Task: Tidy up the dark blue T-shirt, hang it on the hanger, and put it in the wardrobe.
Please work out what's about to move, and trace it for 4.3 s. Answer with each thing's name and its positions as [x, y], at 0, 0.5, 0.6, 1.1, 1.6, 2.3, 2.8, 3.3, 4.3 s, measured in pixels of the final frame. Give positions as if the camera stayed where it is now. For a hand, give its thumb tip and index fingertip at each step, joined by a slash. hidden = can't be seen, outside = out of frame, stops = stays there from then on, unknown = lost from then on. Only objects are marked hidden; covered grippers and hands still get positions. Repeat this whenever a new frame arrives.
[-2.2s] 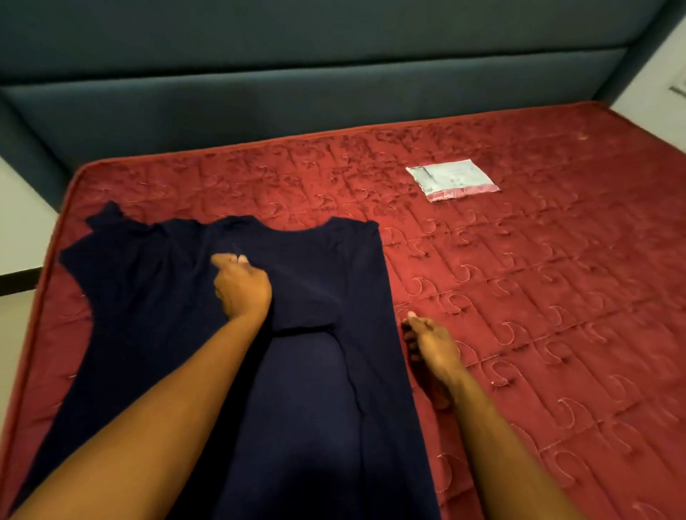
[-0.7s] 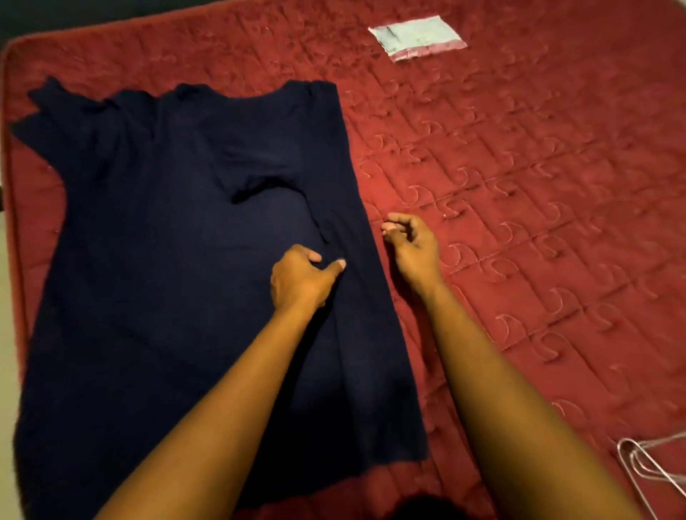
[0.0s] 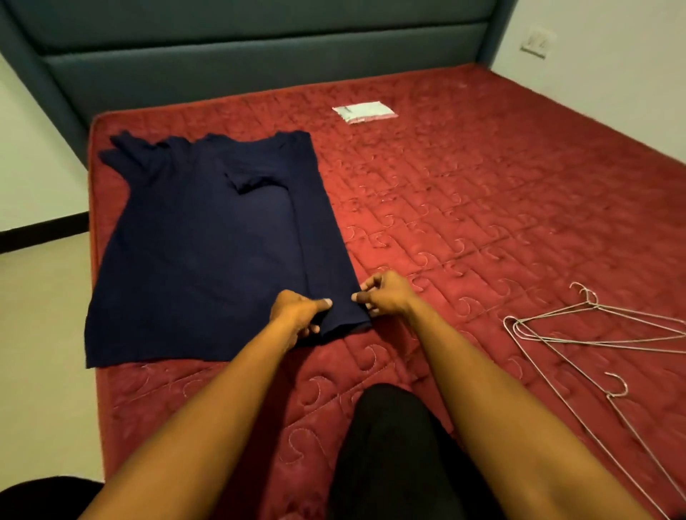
dark blue T-shirt: [225, 241] [227, 235] [227, 242] [238, 218] [238, 183] [224, 194] [214, 203] [202, 210] [203, 191]
left hand: [329, 307]/[315, 313] [279, 259]/[271, 269] [261, 234]/[255, 242] [227, 151]/[217, 163] [243, 115]/[244, 122] [295, 183]/[265, 164] [173, 177]/[169, 180] [110, 150]/[104, 160] [157, 187]/[152, 183]
right hand: [358, 302]/[365, 298] [346, 249]/[352, 251] [328, 226]/[333, 225] [240, 185]/[247, 174] [268, 156]/[268, 152] [318, 160]/[328, 149] [235, 172]/[231, 170] [180, 175]/[188, 182] [170, 101]/[176, 113]

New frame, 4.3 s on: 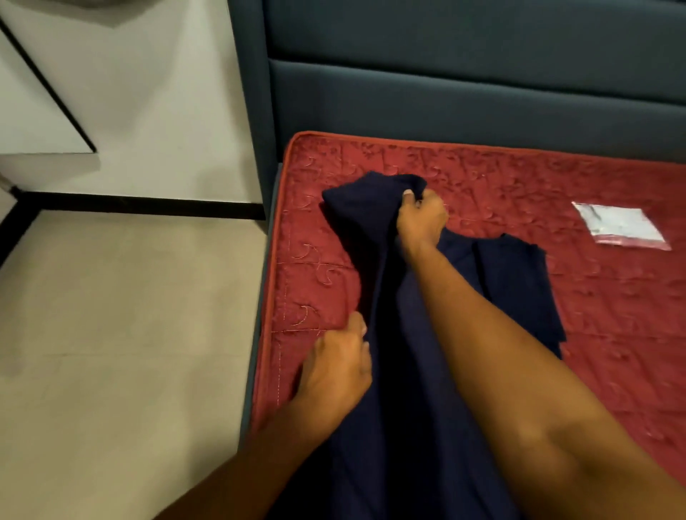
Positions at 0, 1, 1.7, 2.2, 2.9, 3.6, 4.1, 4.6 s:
dark blue T-shirt: [423, 370] outside outside outside [440, 389] [439, 345] [440, 343] [445, 339]
left hand: [367, 341]/[362, 331] outside outside outside [388, 318]/[380, 291] [387, 234]/[386, 224] [391, 222]/[396, 206] [392, 212]/[380, 207]
right hand: [412, 192]/[410, 207] outside outside outside [462, 302]/[463, 311] [458, 253]/[465, 261] [503, 265]/[501, 270] [517, 277]/[518, 293]

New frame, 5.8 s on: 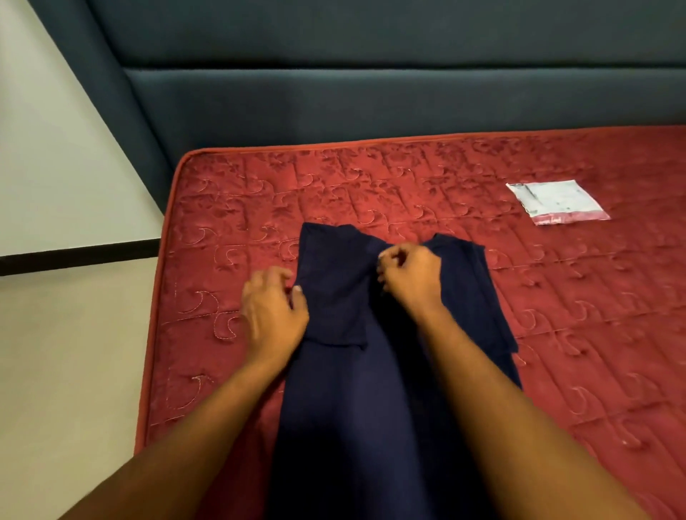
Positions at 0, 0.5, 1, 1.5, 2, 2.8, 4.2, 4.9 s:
dark blue T-shirt: [381, 381] [384, 386] [402, 392] [387, 396] [411, 460] outside outside outside
left hand: [295, 286]/[291, 280] [373, 345]/[372, 341] [347, 279]/[347, 253] [363, 333]/[346, 288] [268, 394]/[271, 367] outside outside outside
right hand: [388, 257]/[383, 268] [389, 230]/[394, 238] [350, 337]/[356, 321] [373, 293]/[378, 270] [366, 399]/[383, 375] outside outside outside

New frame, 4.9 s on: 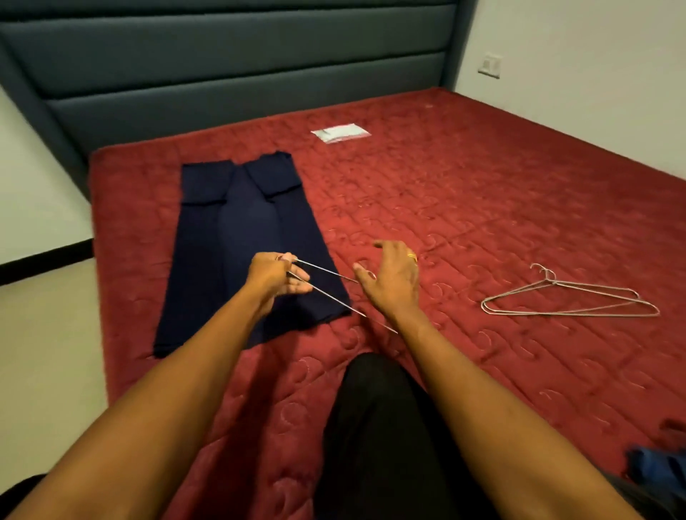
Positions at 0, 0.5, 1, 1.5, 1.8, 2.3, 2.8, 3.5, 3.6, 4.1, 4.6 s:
dark blue T-shirt: [247, 247] [247, 247] [247, 247] [246, 252] [246, 251] [243, 237] [243, 223] [241, 198] [244, 200] [246, 193] [245, 183]
white wire hanger: [343, 292] [267, 266] [273, 337] [280, 334] [284, 330] [279, 329] [267, 307] [281, 307] [281, 307] [281, 307] [279, 264]
left hand: [289, 262]/[297, 266] [165, 279]/[172, 274] [166, 339]/[155, 350] [207, 357]/[199, 340] [218, 351]/[208, 332] [204, 325]/[202, 321] [183, 266]/[202, 252] [199, 203]/[200, 198] [193, 209]/[195, 206] [186, 177]/[193, 167] [239, 172]/[242, 178]
right hand: [357, 264]/[375, 251] [311, 283]/[318, 287] [309, 325]/[307, 321] [312, 325]/[317, 311] [316, 320]/[320, 299] [310, 306]/[315, 295] [314, 253]/[303, 245] [275, 186]/[293, 191] [284, 194]/[295, 196] [288, 171]/[285, 168] [289, 168]/[296, 171]

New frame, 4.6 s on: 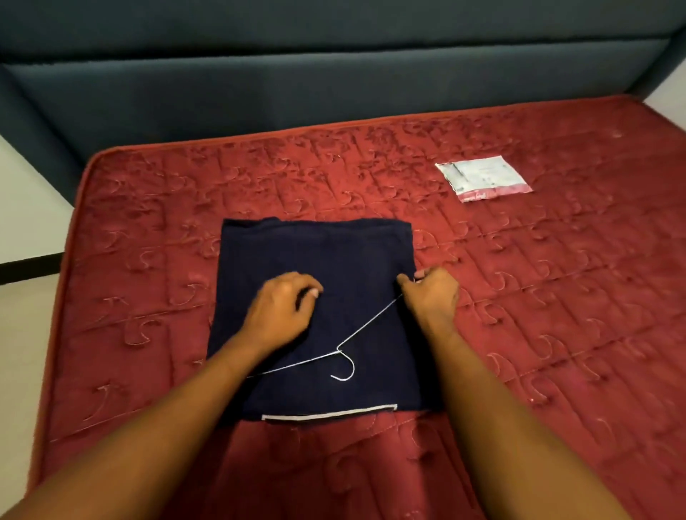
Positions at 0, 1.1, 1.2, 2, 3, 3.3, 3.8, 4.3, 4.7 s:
white wire hanger: [332, 341] [322, 419] [324, 421] [327, 432] [327, 450] [327, 450] [327, 450] [328, 445] [313, 445]
left hand: [316, 294]/[318, 296] [344, 483]/[335, 480] [328, 481]/[322, 478] [195, 409]/[188, 411] [238, 235]/[232, 229] [248, 238]/[237, 225] [238, 364]/[223, 331] [276, 511]/[289, 464] [209, 507]/[245, 484]
right hand: [401, 274]/[411, 278] [459, 415]/[450, 408] [462, 431]/[453, 428] [445, 401]/[454, 398] [356, 248]/[360, 224] [356, 251]/[363, 225] [403, 353]/[416, 319] [374, 488]/[374, 467] [400, 504]/[383, 487]

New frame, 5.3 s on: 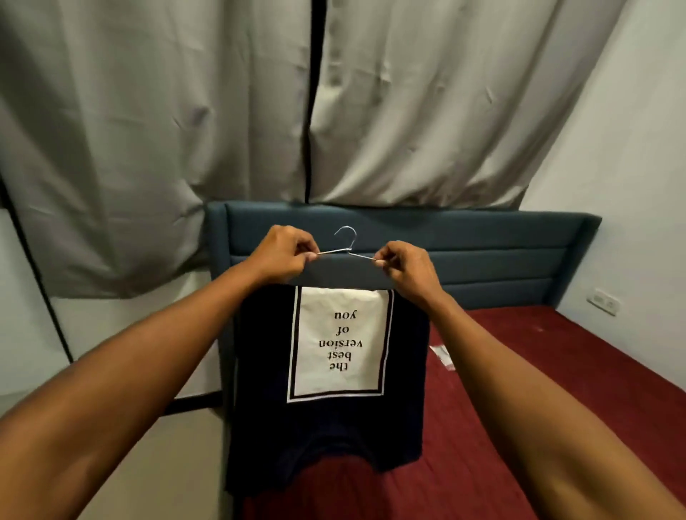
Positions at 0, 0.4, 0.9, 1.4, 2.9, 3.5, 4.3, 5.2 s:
dark blue T-shirt: [330, 375] [226, 262] [33, 184] outside hidden hidden hidden hidden
white wire hanger: [345, 265] [231, 156] [19, 40] outside hidden hidden hidden hidden
left hand: [313, 258]/[316, 257] [184, 136]/[181, 133] outside outside unknown
right hand: [380, 266]/[380, 263] [271, 150]/[267, 144] [86, 48]/[102, 67] outside unknown

